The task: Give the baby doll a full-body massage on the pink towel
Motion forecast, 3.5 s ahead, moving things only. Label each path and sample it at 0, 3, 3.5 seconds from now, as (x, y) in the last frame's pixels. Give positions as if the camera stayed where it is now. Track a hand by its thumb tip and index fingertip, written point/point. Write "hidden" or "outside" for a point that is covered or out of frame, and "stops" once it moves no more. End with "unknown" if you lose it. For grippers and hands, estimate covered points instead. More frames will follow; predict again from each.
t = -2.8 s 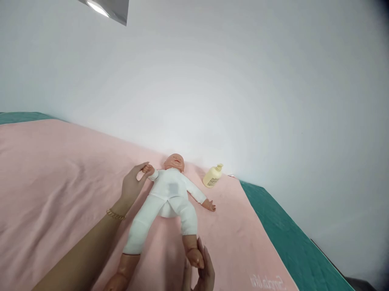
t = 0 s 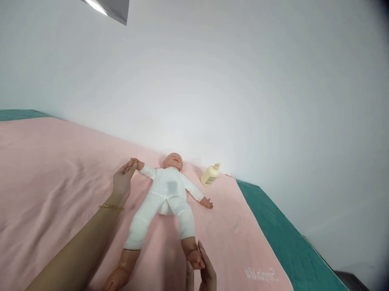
left hand: (136, 164)/(136, 161) (145, 165)/(145, 161) (163, 193)/(167, 184)

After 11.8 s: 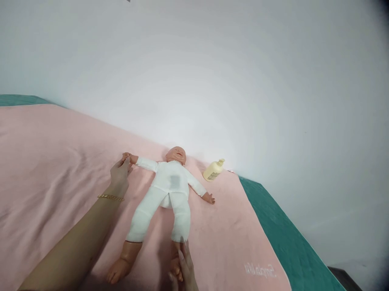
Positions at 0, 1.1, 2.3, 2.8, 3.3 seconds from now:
left hand: (129, 159)/(130, 157) (166, 182)/(170, 179) (138, 157)/(137, 153) unknown
right hand: (173, 269)/(180, 251) (187, 204)/(191, 190) (180, 264)/(181, 249) (171, 265)/(165, 259) (173, 276)/(174, 258)

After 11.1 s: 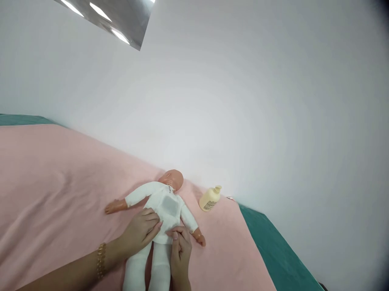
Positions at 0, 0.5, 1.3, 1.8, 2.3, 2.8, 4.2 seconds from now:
left hand: (161, 221)/(157, 233) (161, 220)/(156, 233) (162, 220)/(158, 228) (159, 220)/(163, 221) (162, 222)/(164, 224) (172, 196)/(175, 199) (170, 198)/(169, 201)
right hand: (177, 234)/(166, 235) (173, 230)/(163, 235) (172, 229)/(163, 229) (170, 232)/(165, 222) (173, 228)/(163, 222) (183, 197)/(173, 198) (175, 199)/(168, 199)

